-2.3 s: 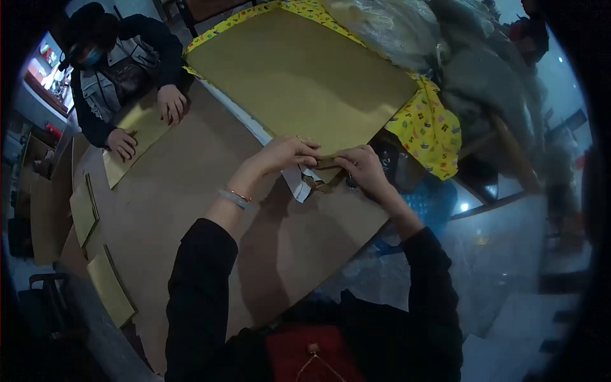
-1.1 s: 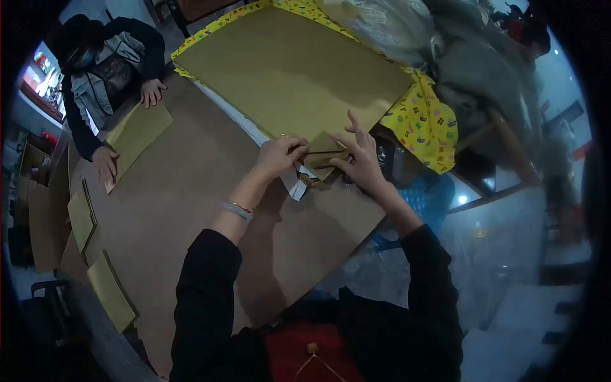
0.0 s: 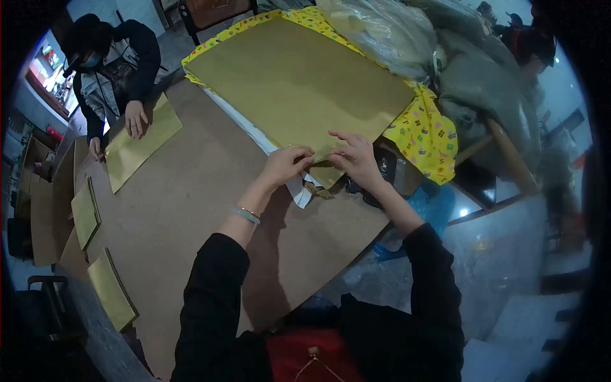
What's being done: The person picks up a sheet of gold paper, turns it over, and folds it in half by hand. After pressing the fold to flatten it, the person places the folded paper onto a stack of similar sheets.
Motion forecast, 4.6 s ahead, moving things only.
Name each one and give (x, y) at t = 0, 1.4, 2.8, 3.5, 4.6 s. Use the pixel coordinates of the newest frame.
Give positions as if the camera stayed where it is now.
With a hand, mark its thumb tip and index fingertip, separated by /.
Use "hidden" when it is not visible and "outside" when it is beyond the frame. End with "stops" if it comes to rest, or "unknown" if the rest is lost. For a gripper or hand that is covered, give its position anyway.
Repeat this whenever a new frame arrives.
large gold paper sheet: (301, 88) (302, 83) hidden (175, 363) (203, 283)
right hand: (332, 162)/(334, 156) (344, 161)/(344, 156) unknown

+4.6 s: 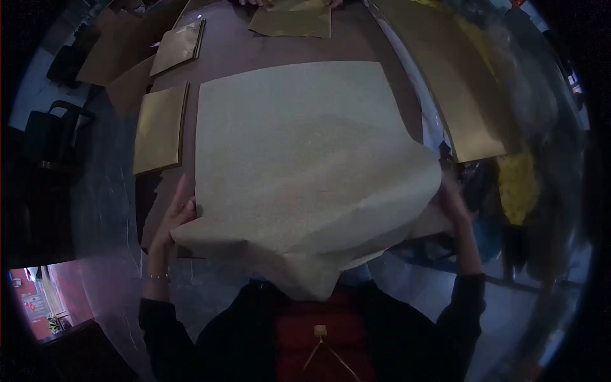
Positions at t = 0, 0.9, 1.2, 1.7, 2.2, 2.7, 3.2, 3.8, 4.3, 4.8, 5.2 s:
large gold paper sheet: (310, 167) (314, 194) (318, 215) (314, 178) (338, 228) (334, 207) (318, 191) (337, 196) (334, 196) (328, 204) (316, 79)
left hand: (195, 206)/(187, 182) (193, 241)/(197, 231) (176, 203)/(187, 199) (176, 212)/(177, 183) (199, 274)/(207, 257) (218, 246)/(229, 250) (218, 224)/(228, 230) (216, 219)/(222, 225) (198, 239)/(216, 241) (236, 281)/(239, 281) (113, 66)/(129, 74)
right hand: (437, 170)/(429, 160) (429, 226)/(423, 224) (472, 207)/(470, 185) (515, 213)/(507, 204) (483, 252)/(477, 251) (477, 184)/(469, 186) (450, 148)/(443, 152) (464, 191)/(457, 196) (449, 216)/(443, 225) (443, 234)/(438, 240) (494, 45)/(481, 42)

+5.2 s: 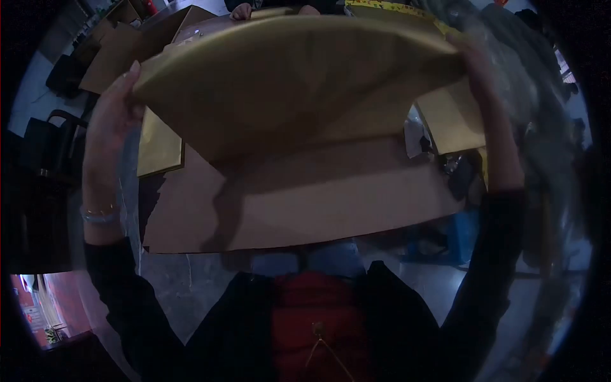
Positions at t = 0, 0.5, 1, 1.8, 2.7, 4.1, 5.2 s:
large gold paper sheet: (301, 81) (284, 50) (297, 125) (290, 145) (299, 142) stops
left hand: (133, 67)/(145, 77) (146, 118)/(154, 123) (209, 181)/(213, 192) (211, 222)/(214, 226) (209, 218)/(211, 224) stops
right hand: (454, 40)/(445, 40) (435, 72)/(434, 79) (397, 142)/(405, 130) (402, 167)/(404, 160) (401, 162)/(399, 158) stops

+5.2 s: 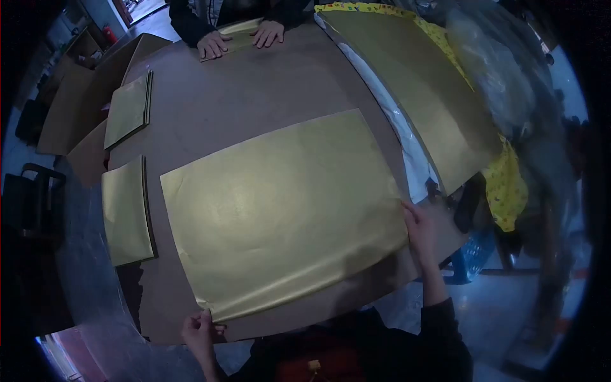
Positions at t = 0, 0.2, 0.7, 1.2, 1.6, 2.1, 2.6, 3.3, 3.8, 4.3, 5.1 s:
left hand: (204, 310)/(205, 313) (204, 310)/(205, 314) (205, 311)/(205, 315) (205, 310)/(206, 315) (205, 311)/(207, 317) (208, 311)/(208, 316) (219, 303)/(221, 288) (229, 298)/(223, 281) (232, 298)/(224, 280) (240, 294)/(226, 272) (247, 293)/(226, 270)

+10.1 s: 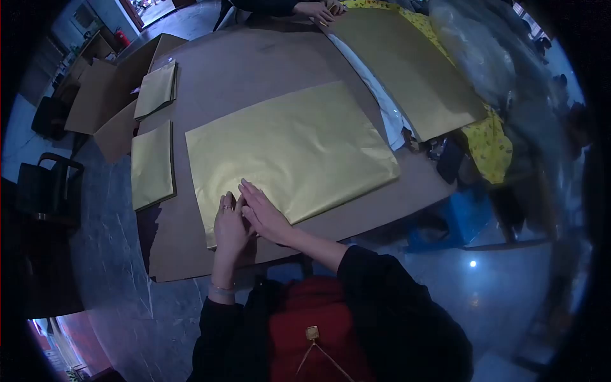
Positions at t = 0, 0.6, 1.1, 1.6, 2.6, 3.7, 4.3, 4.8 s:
large gold paper sheet: (288, 158) (290, 157) (303, 154) (293, 154) (271, 168) (286, 165) (286, 165) (275, 164)
left hand: (256, 221)/(239, 196) (265, 230)/(239, 199) (265, 225)/(238, 196) (264, 228)/(238, 198) (232, 230)/(208, 218) (252, 229)/(234, 210) (310, 243)/(299, 215) (312, 244)/(302, 216)
right hand: (244, 210)/(243, 185) (413, 155)/(406, 144) (237, 210)/(233, 189) (367, 160)/(370, 143) (370, 157)/(369, 140) (344, 178)/(346, 156) (393, 174)/(398, 182) (384, 165)/(384, 161)

